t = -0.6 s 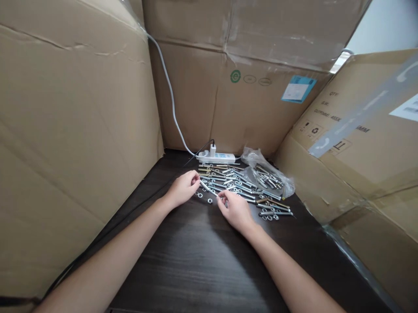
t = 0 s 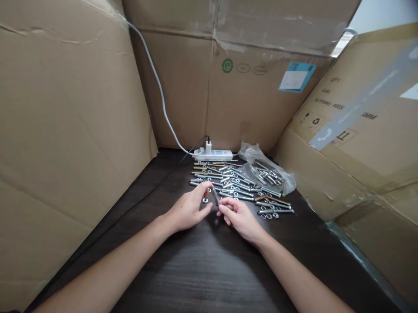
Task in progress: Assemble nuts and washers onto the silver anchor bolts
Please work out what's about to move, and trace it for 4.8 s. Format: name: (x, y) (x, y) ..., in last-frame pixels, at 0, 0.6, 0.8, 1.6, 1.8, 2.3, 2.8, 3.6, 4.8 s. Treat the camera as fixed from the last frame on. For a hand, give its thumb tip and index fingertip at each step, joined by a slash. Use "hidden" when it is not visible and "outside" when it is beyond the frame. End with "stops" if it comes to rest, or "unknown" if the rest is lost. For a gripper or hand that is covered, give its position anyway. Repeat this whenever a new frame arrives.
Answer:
silver flat washer: (195, 195) (195, 195) (195, 195) (195, 195) (195, 195) (195, 195) (195, 195) (195, 195) (209, 198)
left hand: (211, 205)/(213, 189) (200, 196)/(209, 183) (192, 195)/(197, 191) (191, 194)/(192, 194) (192, 194)/(193, 195) (196, 195)/(197, 197) (196, 196)/(198, 195) (197, 198)/(196, 198) (212, 200)/(208, 195)

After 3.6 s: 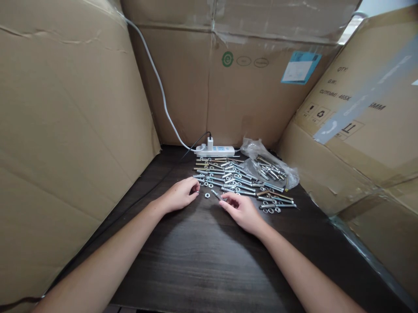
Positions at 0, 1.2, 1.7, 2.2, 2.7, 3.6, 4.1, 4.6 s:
silver anchor bolt: (217, 196) (216, 198) (216, 199) (216, 197) (216, 199) (218, 196) (219, 198) (225, 202)
silver flat washer: (197, 190) (210, 193) (210, 193) (211, 194) (210, 195) (211, 192) (215, 197) hidden
left hand: (198, 193)/(198, 193) (212, 195)/(208, 190) (212, 193)/(210, 194) (211, 194)/(211, 193) (211, 193)/(209, 195) (211, 193)/(212, 195) (212, 199)/(215, 199) (216, 203)/(219, 204)

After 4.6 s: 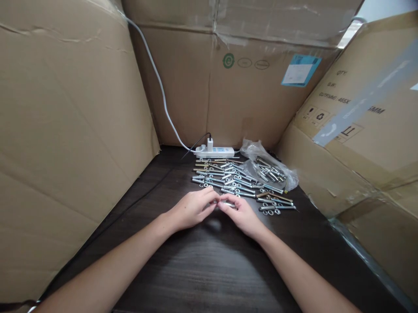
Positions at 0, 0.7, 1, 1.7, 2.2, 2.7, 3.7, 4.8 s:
silver hex nut: hidden (207, 197) (210, 199) (217, 202) stops
left hand: (216, 205)/(219, 206) (207, 200)/(208, 194) (211, 202)/(210, 200) (218, 205)/(223, 204) (219, 206)/(220, 204) (219, 203)/(217, 206) stops
right hand: (219, 204)/(216, 206) (222, 202)/(221, 204) (221, 204)/(220, 204) (222, 202)/(220, 205) (223, 201)/(223, 209) (221, 203)/(222, 206) (222, 200)/(224, 210) (222, 201)/(223, 212)

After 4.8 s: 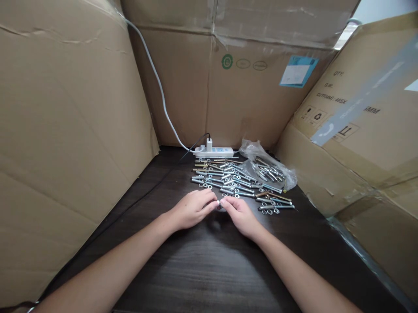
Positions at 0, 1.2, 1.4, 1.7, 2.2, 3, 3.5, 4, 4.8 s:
right hand: (221, 201)/(222, 212) (222, 200)/(220, 210) (222, 200)/(223, 211) (222, 200)/(222, 211) (221, 201)/(223, 213) (222, 200)/(225, 212) (222, 200)/(227, 211) (222, 200)/(219, 204) (223, 199)/(219, 202)

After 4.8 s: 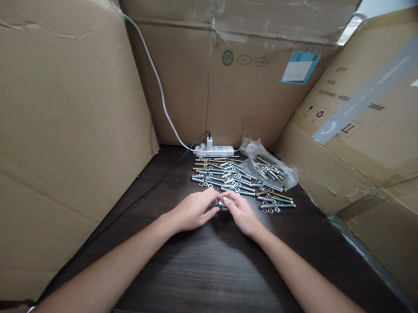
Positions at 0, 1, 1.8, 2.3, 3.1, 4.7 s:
silver anchor bolt: (223, 205) (224, 206) (224, 206) (223, 207) (221, 204) (273, 170)
left hand: (219, 210)/(221, 205) (219, 207)/(219, 208) (220, 209)/(220, 209) (219, 211)/(218, 209) (217, 206)/(218, 205) (211, 201)/(215, 200)
right hand: (223, 198)/(219, 201) (223, 200)/(219, 201) (223, 199)/(219, 201) (223, 198)/(220, 202) (223, 201)/(224, 209) (269, 169)/(268, 168)

